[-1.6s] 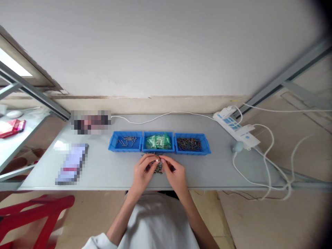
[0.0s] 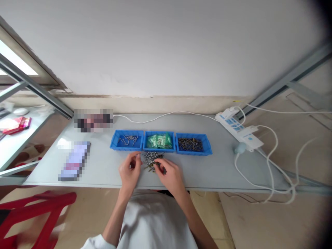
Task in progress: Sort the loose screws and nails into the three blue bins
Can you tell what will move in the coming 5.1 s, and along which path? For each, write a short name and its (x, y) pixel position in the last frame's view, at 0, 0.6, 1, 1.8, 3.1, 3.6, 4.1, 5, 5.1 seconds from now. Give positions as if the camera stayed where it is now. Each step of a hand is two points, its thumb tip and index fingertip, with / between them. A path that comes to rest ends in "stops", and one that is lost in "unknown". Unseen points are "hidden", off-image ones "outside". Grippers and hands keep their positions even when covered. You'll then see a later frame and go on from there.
silver screw: hidden (154, 162) (157, 159) (158, 160) (159, 159) (151, 155) hidden hidden hidden
left hand: (139, 156)/(140, 154) (141, 154)/(142, 153) (154, 160)/(155, 162) (156, 161)/(157, 160) (157, 161)/(158, 159) (150, 158)/(149, 155) (140, 156)/(139, 156) (144, 160)/(144, 159) (145, 160)/(145, 159)
right hand: (157, 164)/(155, 162) (156, 163)/(155, 164) (161, 161)/(160, 161) (164, 159)/(160, 161) stops

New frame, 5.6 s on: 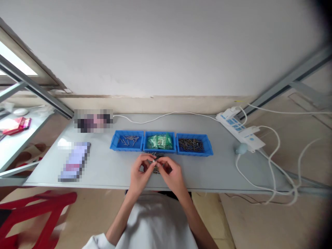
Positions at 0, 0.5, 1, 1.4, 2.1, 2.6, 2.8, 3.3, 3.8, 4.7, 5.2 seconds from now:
silver screw: hidden hidden hidden hidden hidden (150, 166) (153, 165) (158, 161) (157, 159) (156, 157) hidden
left hand: (154, 162)/(153, 162) (156, 162)/(155, 163) (156, 163)/(156, 162) (154, 162)/(153, 161) (141, 165)/(142, 162) (143, 167)/(145, 166) (150, 166)/(149, 166) (157, 162)/(158, 161) (154, 160)/(156, 159) (154, 160)/(155, 157) (142, 153)/(140, 153)
right hand: (158, 163)/(157, 164) (161, 163)/(157, 162) (163, 161)/(159, 162) (164, 161)/(160, 161) (163, 161)/(159, 162) (155, 169)/(150, 166) (158, 166)/(155, 167) (163, 162)/(160, 162) (164, 160)/(161, 162) stops

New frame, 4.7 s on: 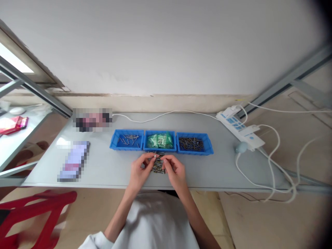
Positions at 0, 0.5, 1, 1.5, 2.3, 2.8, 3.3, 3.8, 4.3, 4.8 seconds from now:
silver screw: hidden hidden hidden hidden (143, 161) (157, 163) (156, 159) (159, 161) stops
left hand: (154, 159)/(155, 156) (142, 153)/(141, 153) (145, 160)/(145, 157) (143, 161)/(143, 158) (140, 164)/(141, 164) (158, 163)/(156, 158) (152, 160)/(154, 160) (156, 162)/(158, 161) (156, 162)/(158, 160) (156, 162)/(158, 158)

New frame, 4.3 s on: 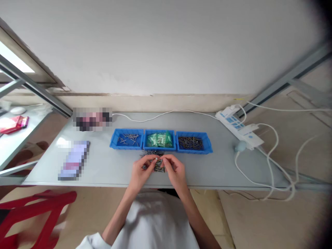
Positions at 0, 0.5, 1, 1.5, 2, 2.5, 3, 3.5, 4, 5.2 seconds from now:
silver screw: hidden hidden hidden hidden hidden hidden hidden (146, 159) (154, 162) (140, 147)
left hand: (156, 160)/(158, 158) (156, 160)/(158, 156) (156, 159)/(155, 158) (155, 160)/(155, 160) (155, 160)/(155, 161) (156, 160)/(155, 161) (140, 157)/(141, 156) (143, 161)/(145, 162) (151, 165)/(152, 165) (140, 150)/(136, 149)
right hand: (164, 159)/(160, 160) (165, 158)/(161, 160) (166, 157)/(162, 158) (164, 159)/(161, 159) (164, 159)/(160, 160) (164, 158)/(160, 160) (164, 158)/(160, 160) (161, 160)/(158, 159) (158, 163)/(156, 164) (164, 158)/(160, 159)

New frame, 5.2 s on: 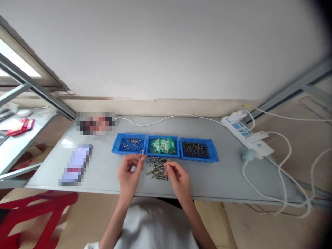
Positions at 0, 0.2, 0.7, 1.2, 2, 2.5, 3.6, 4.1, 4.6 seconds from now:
silver screw: hidden hidden hidden (160, 165) (160, 169) (138, 149) hidden hidden hidden
left hand: (143, 157)/(139, 156) (137, 153)/(134, 154) (143, 166)/(144, 166) (155, 167)/(155, 162) (157, 169)/(157, 170) (140, 154)/(136, 151) (152, 173)/(152, 172) (154, 169)/(152, 170) (152, 167)/(152, 166)
right hand: (168, 166)/(164, 167) (168, 166)/(164, 167) (168, 166)/(163, 167) (168, 165)/(164, 166) (167, 167)/(163, 168) (168, 167)/(163, 168) (159, 172)/(154, 172) (162, 172)/(158, 172) (166, 169)/(161, 170)

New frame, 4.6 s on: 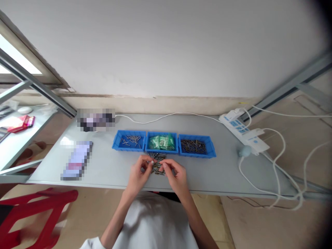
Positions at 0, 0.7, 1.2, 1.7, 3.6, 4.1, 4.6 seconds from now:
silver screw: (154, 162) (156, 161) (139, 147) hidden hidden hidden hidden
left hand: (151, 162)/(151, 162) (153, 162)/(153, 162) (140, 150)/(138, 150) (144, 159)/(146, 158) (147, 162)/(149, 160) (148, 161)/(148, 161) (152, 165)/(153, 164)

